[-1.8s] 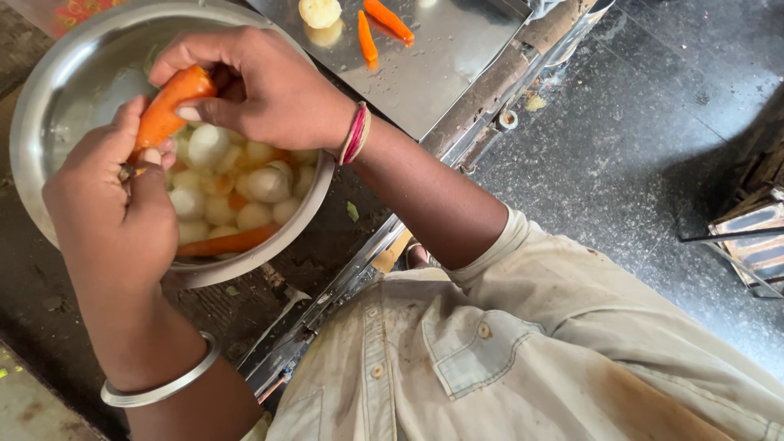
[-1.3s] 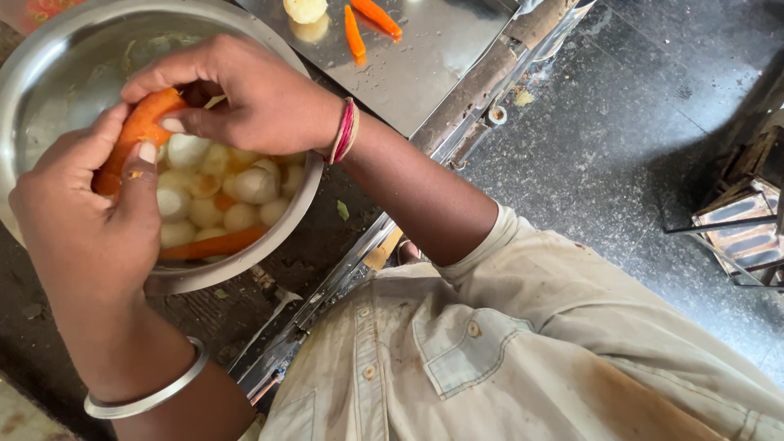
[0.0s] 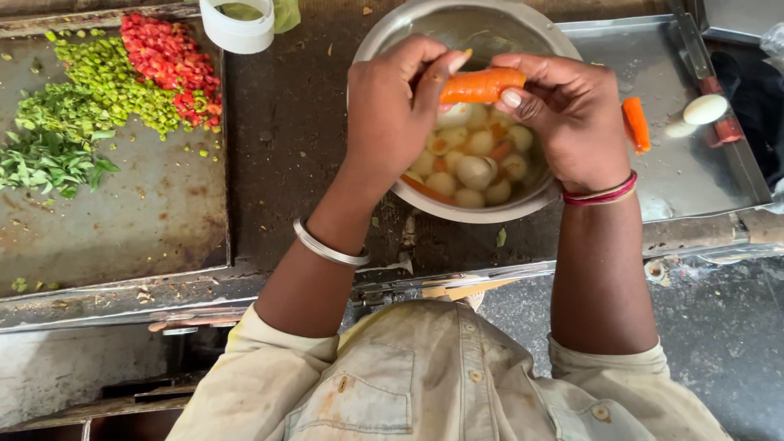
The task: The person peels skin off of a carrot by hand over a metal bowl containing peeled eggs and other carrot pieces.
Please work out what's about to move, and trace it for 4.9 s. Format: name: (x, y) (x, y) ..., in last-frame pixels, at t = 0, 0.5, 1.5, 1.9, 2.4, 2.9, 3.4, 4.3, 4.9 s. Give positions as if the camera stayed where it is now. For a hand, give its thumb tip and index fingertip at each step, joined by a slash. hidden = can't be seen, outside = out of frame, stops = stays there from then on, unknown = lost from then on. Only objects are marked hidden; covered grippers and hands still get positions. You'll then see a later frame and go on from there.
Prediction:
thick orange carrot: (475, 87) (479, 79) (482, 85) (480, 88) (479, 91) (476, 93) (485, 82) (494, 65) (494, 68)
left hand: (458, 62)/(449, 65) (467, 96)/(473, 56) (466, 72)/(481, 46) (466, 104)/(480, 65) (473, 100)/(477, 84) (450, 96)/(481, 65) (470, 98)/(484, 56) (458, 90)/(478, 40) (452, 82)/(471, 43)
right hand: (501, 99)/(498, 66) (504, 103)/(511, 65) (499, 107)/(496, 67) (499, 106)/(496, 65) (497, 106)/(487, 70) (495, 104)/(490, 68) (508, 85)/(507, 53) (521, 67)/(522, 42) (513, 87)/(514, 37)

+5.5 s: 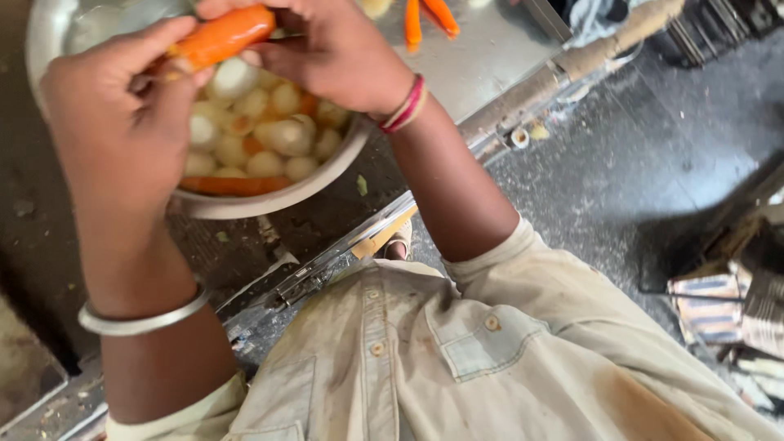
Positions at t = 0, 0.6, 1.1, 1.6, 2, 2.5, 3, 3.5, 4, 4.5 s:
thick orange carrot: (218, 39) (216, 43) (216, 51) (210, 48) (204, 54) (192, 52) (202, 55) (196, 58) (188, 51) (234, 3)
left hand: (198, 70)/(194, 27) (184, 66)/(177, 37) (171, 84)/(193, 34) (169, 65)/(184, 36) (183, 78)/(168, 49) (161, 80)/(130, 40) (157, 75)/(152, 39) (138, 76)/(144, 42) (180, 97)/(157, 52) (166, 63)/(163, 34)
right hand: (249, 54)/(219, 10) (248, 63)/(215, 24) (243, 53)/(210, 16) (245, 58)/(212, 29) (244, 68)/(218, 28) (234, 75)/(194, 26) (234, 79)/(189, 32) (239, 83)/(212, 49) (249, 66)/(210, 30) (259, 20)/outside

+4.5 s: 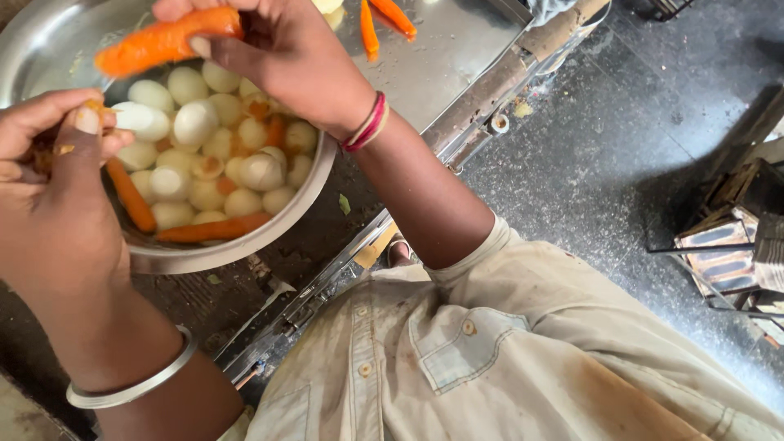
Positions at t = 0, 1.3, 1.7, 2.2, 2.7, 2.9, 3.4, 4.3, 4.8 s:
thick orange carrot: (167, 42) (183, 99) (174, 109) (170, 120) (155, 96) (146, 123) (142, 111) (152, 93) (155, 95)
left hand: (99, 113)/(91, 85) (212, 186)/(219, 154) (210, 183)/(212, 172) (212, 200)/(212, 184) (177, 142)/(66, 96) (144, 154)/(111, 104) (81, 130)/(85, 118) (87, 134)/(92, 115) (88, 136)/(93, 116)
right hand: (195, 55)/(170, 25) (191, 99)/(172, 90) (197, 100)/(161, 90) (185, 110)/(160, 97) (181, 83)/(157, 53) (181, 119)/(149, 89) (189, 109)/(167, 85) (195, 96)/(165, 75) (196, 94)/(170, 78)

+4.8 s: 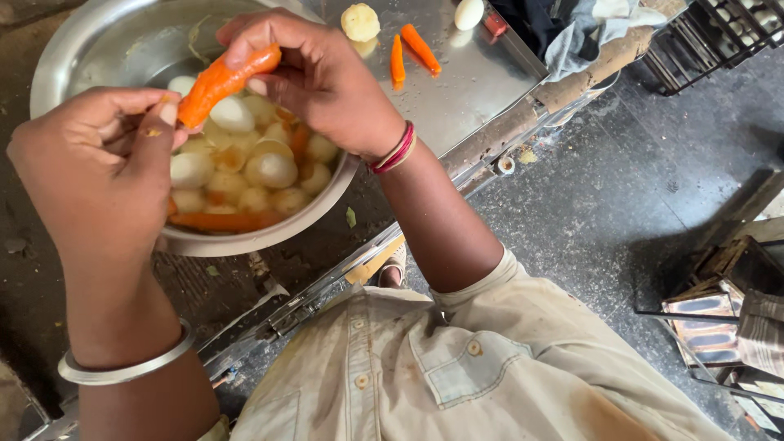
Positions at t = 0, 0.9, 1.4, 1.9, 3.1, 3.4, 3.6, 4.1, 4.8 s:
thick orange carrot: (223, 81) (210, 78) (212, 107) (214, 108) (254, 112) (253, 110) (241, 123) (232, 127) (264, 95)
left hand: (159, 107)/(166, 90) (230, 150)/(189, 139) (227, 130)/(203, 118) (229, 133)/(207, 129) (275, 137)/(264, 83) (268, 143)/(266, 93) (255, 147)/(254, 94) (252, 146)/(240, 80) (266, 143)/(261, 101)
right hand: (255, 86)/(239, 67) (253, 87)/(230, 70) (238, 104)/(216, 55) (267, 82)/(217, 65) (284, 90)/(243, 52) (270, 85)/(237, 51) (243, 105)/(229, 60) (245, 116)/(222, 64) (300, 85)/(260, 52)

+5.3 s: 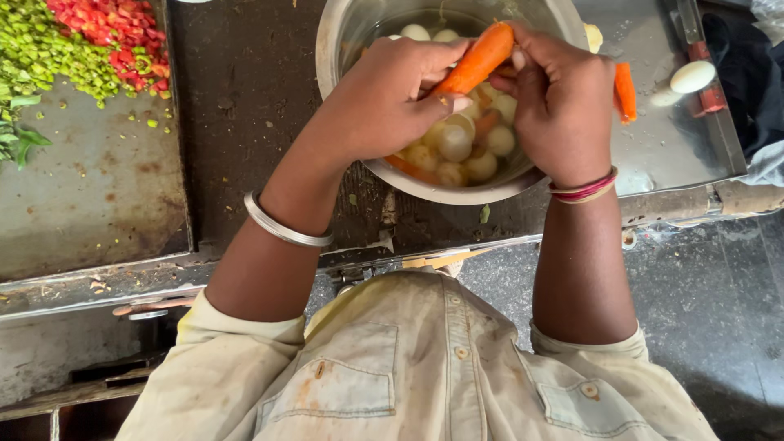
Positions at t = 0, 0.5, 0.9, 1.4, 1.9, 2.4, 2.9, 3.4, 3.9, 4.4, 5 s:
thick orange carrot: (478, 61) (480, 45) (479, 51) (477, 51) (472, 57) (473, 68) (466, 66) (478, 61) (464, 69) (475, 69) (479, 69)
left hand: (469, 98)/(484, 43) (451, 79)/(481, 19) (451, 89)/(486, 26) (457, 97)/(482, 18) (453, 101)/(464, 54) (454, 105)/(473, 48) (446, 95)/(475, 38) (442, 88)/(479, 22) (460, 105)/(450, 79) (471, 100)/(476, 55) (462, 99)/(472, 56)
right hand: (519, 61)/(495, 21) (508, 56)/(504, 8) (512, 50)/(499, 15) (526, 64)/(503, 7) (516, 62)/(497, 26) (517, 49)/(493, 30) (514, 44)/(498, 44) (495, 67)/(489, 29) (489, 74)/(483, 32) (520, 54)/(493, 30) (521, 52)/(501, 36)

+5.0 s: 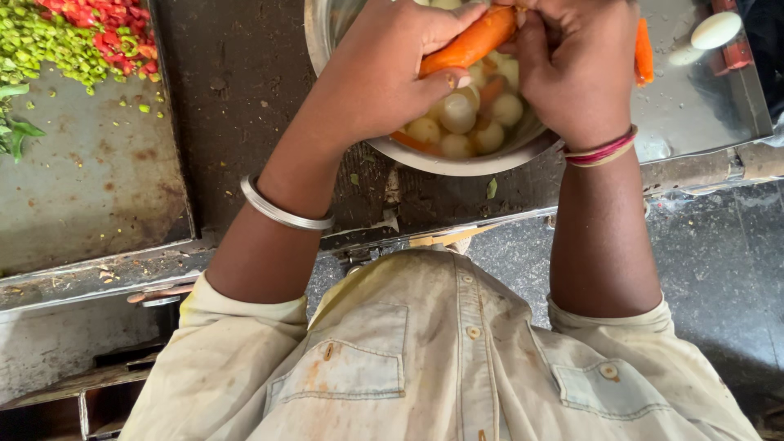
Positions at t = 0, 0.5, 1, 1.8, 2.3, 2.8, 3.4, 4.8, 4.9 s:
thick orange carrot: (469, 43) (467, 38) (463, 39) (463, 35) (480, 13) (487, 25) (483, 24) (458, 34) (466, 33)
left hand: (453, 77)/(461, 29) (455, 74)/(456, 30) (448, 78)/(449, 49) (458, 73)/(477, 17) (486, 45)/outside (486, 57)/(480, 25) (476, 55)/(494, 9) (453, 60)/(466, 49) (459, 59)/(465, 59)
right hand: (514, 22)/(492, 5) (484, 43)/(483, 30) (494, 30)/(483, 21) (509, 22)/(488, 8) (509, 32)/(507, 10) (511, 32)/(504, 2) (528, 19)/outside (497, 30)/(479, 16) (504, 22)/(482, 13)

